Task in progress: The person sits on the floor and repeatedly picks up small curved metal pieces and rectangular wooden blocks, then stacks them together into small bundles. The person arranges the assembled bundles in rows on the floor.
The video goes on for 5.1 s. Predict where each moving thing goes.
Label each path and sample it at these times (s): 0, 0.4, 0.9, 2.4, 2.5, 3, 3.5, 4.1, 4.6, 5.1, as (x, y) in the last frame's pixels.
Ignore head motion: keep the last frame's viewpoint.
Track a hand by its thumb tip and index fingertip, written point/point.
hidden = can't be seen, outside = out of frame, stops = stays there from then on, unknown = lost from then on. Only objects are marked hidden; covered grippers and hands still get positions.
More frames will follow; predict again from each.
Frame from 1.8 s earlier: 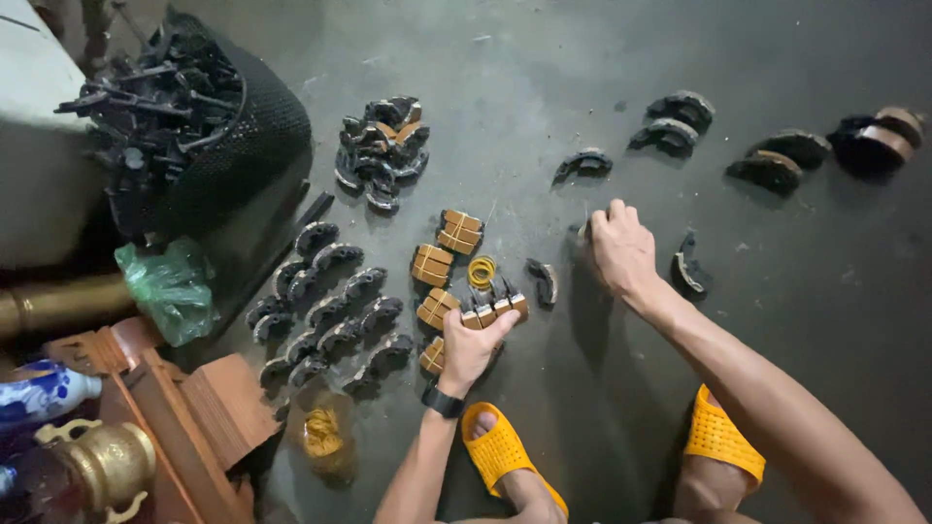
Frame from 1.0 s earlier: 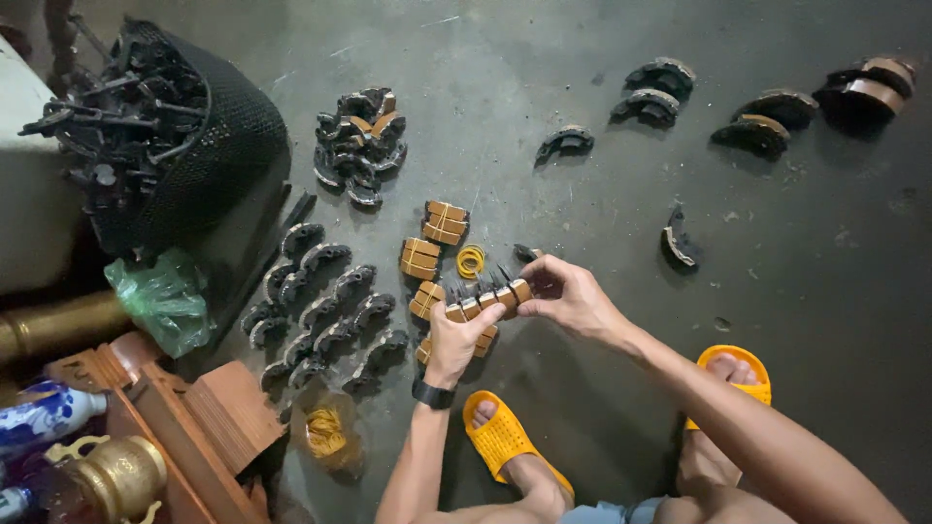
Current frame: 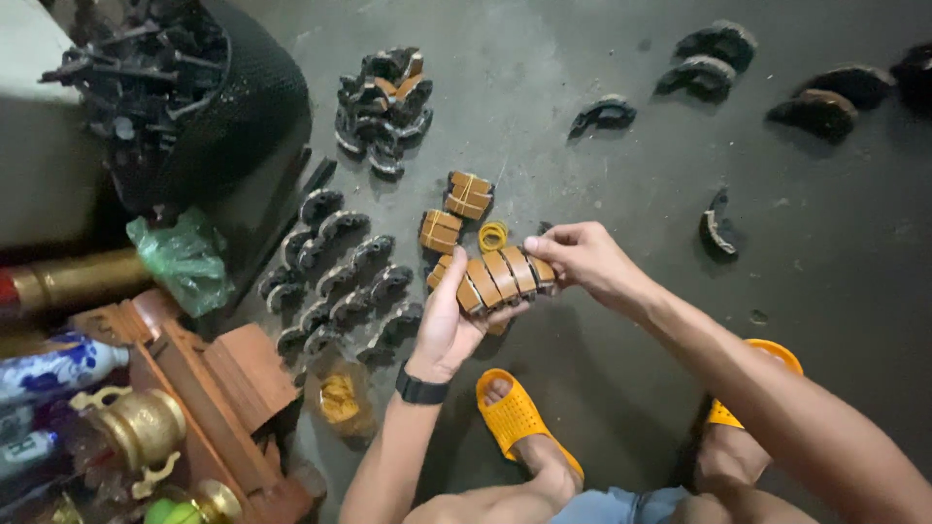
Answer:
stack of three curved brake shoes: (485, 282) (478, 283) (472, 268) (527, 272) (530, 274) (549, 262) (820, 225) outside stops
curved brake shoe with tan lining: (542, 268) (541, 270) (538, 246) (630, 197) stops
curved brake shoe with tan lining: (520, 271) (520, 272) (520, 253) (620, 215) stops
curved brake shoe with tan lining: (545, 229) (545, 229) (545, 229) (545, 229) (545, 229) (545, 229) (545, 229) (561, 250) (505, 279) (515, 274)
curved brake shoe with tan lining: (717, 224) (717, 224) (717, 224) (717, 224) (717, 224) (717, 224) (717, 224) (730, 220) (569, 249) (605, 234)
left hand: (460, 244)/(488, 258) (446, 243)/(482, 260) (517, 269)/(499, 254) (516, 264)/(527, 275) (510, 261)/(523, 255) (517, 252)/(542, 267) (564, 279)/(572, 263) (547, 261)/(550, 255) (497, 237)/(514, 268) (549, 263)/(545, 272)
right hand: (526, 243)/(532, 257) (520, 241)/(535, 261) (513, 291)/(526, 228) (553, 277)/(550, 253) (555, 276)/(550, 252) (540, 301)/(557, 239) (795, 257)/(848, 194) (717, 259)/(736, 200) (567, 230)/(582, 213) (602, 258)/(611, 229)

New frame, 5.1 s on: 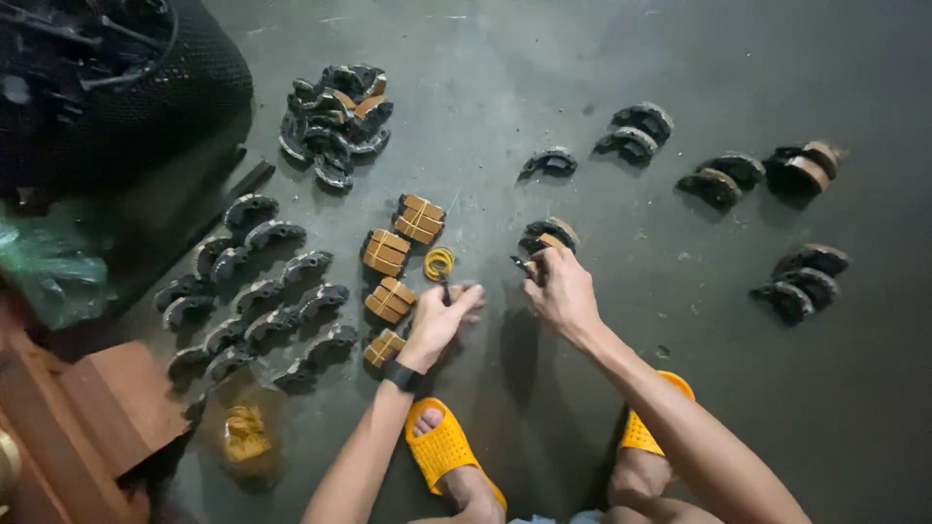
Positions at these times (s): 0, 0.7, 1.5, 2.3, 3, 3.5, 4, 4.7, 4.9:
curved brake shoe with tan lining: (553, 231) (547, 243) (495, 291) (493, 290) (474, 288) (562, 210) (523, 244) (517, 272) (517, 272)
curved brake shoe with tan lining: (548, 245) (538, 251) (481, 303) (474, 294) (455, 291) (463, 295) (465, 291) (471, 288) (470, 277)
curved brake shoe with tan lining: (453, 295) (446, 298) (448, 298) (443, 289) stops
curved brake shoe with tan lining: (529, 268) (467, 292) (463, 297) (456, 289) (446, 285) (446, 290) (447, 288) stops
curved brake shoe with tan lining: (549, 163) (549, 163) (549, 163) (544, 171) (528, 255) (550, 225) stops
left hand: (487, 287)/(479, 296) (484, 303)/(474, 298) (482, 291)/(474, 291) (476, 300)/(474, 280) (487, 276)/(476, 266) (472, 285)/(467, 271) (470, 283)/(468, 270) (469, 275)/(461, 275) (470, 270)/(458, 273)
right hand: (530, 288)/(538, 263) (542, 270)/(563, 242) (486, 310)/(495, 278) (564, 175)/(566, 165) (513, 275)/(521, 250) (563, 223)/(576, 205) (538, 266)/(536, 238) (508, 253)/(511, 238) (476, 292)/(476, 266)

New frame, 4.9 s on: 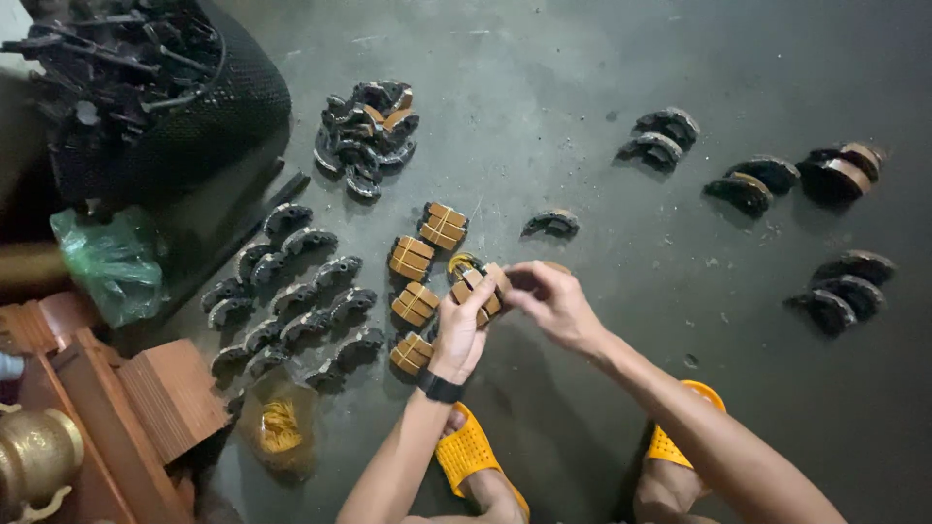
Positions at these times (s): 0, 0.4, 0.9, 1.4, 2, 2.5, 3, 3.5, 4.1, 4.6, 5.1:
curved brake shoe with tan lining: (497, 281) (507, 275) (531, 269) (551, 224) stops
curved brake shoe with tan lining: (463, 294) (468, 298) (466, 296) (467, 291) (490, 289) (495, 299) (476, 294) (458, 281) (476, 282) (529, 280) (557, 201)
curved brake shoe with tan lining: (479, 287) (485, 292) (486, 290) (486, 276) (511, 267) (543, 263) (543, 242) stops
curved brake shoe with tan lining: (552, 224) (552, 224) (552, 224) (559, 200) (566, 198) (566, 198) (566, 198) (579, 206) (539, 275) (545, 276) (551, 276)
left hand: (495, 274)/(484, 277) (503, 278)/(493, 278) (499, 276)/(494, 277) (486, 294)/(487, 258) (508, 289)/(505, 278) (512, 297)/(511, 275) (484, 291)/(487, 277) (410, 264)/(465, 251) (437, 264)/(476, 257) (514, 287)/(526, 279) (486, 279)/(498, 271)
right hand: (502, 295)/(502, 271) (526, 282)/(519, 262) (533, 288)/(541, 260) (577, 211)/(576, 200) (516, 289)/(519, 261) (545, 278)/(556, 253) (576, 226)/(585, 209) (592, 216)/(608, 219) (534, 293)/(535, 285) (534, 295)/(541, 274) (563, 237)/(567, 216)

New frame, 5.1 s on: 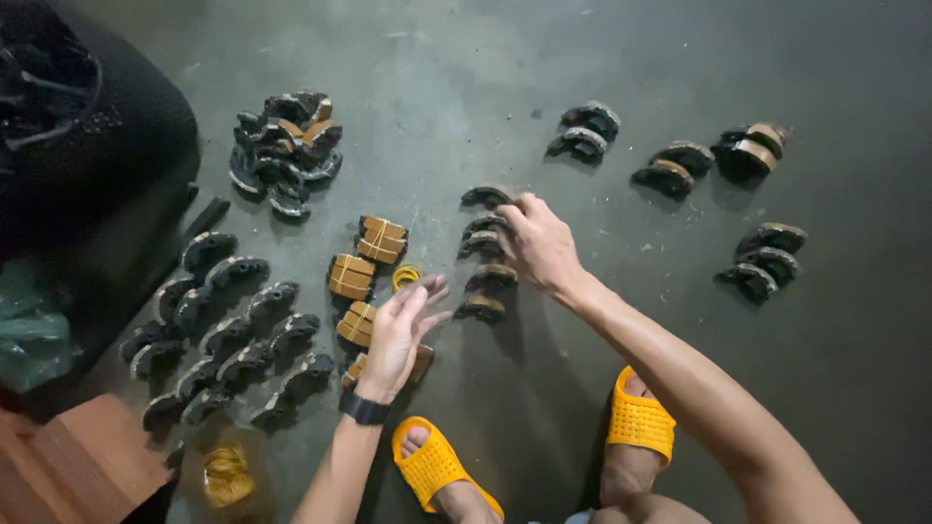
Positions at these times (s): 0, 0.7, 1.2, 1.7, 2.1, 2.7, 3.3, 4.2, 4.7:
curved brake shoe with tan lining: (481, 307) (481, 307) (457, 310) (461, 291) (422, 304) (439, 305) (464, 311) (471, 328) (471, 328)
curved brake shoe with tan lining: (486, 226) (486, 226) (486, 226) (486, 226) (486, 226) (486, 226) (486, 226) (484, 239) (478, 246)
curved brake shoe with tan lining: (482, 245) (482, 245) (482, 245) (482, 245) (482, 245) (482, 245) (482, 245) (440, 306) (414, 289)
curved brake shoe with tan lining: (492, 275) (486, 269) (491, 273) (500, 270) (483, 271) (457, 297) (479, 302) stops
left hand: (423, 291)/(436, 278) (463, 317)/(450, 291) (452, 315)/(448, 301) (447, 288)/(444, 297) (449, 302)/(444, 297) (471, 310)/(457, 307) (477, 331)/(469, 341) (428, 282)/(445, 286) (431, 288)/(428, 292)
right hand: (499, 233)/(500, 212) (504, 274)/(516, 276) (516, 276)/(525, 274) (468, 320)/(476, 294) (500, 281)/(491, 258) (458, 317)/(458, 290) (479, 327)/(477, 289) (478, 243)/(486, 238) (477, 245)/(502, 251)

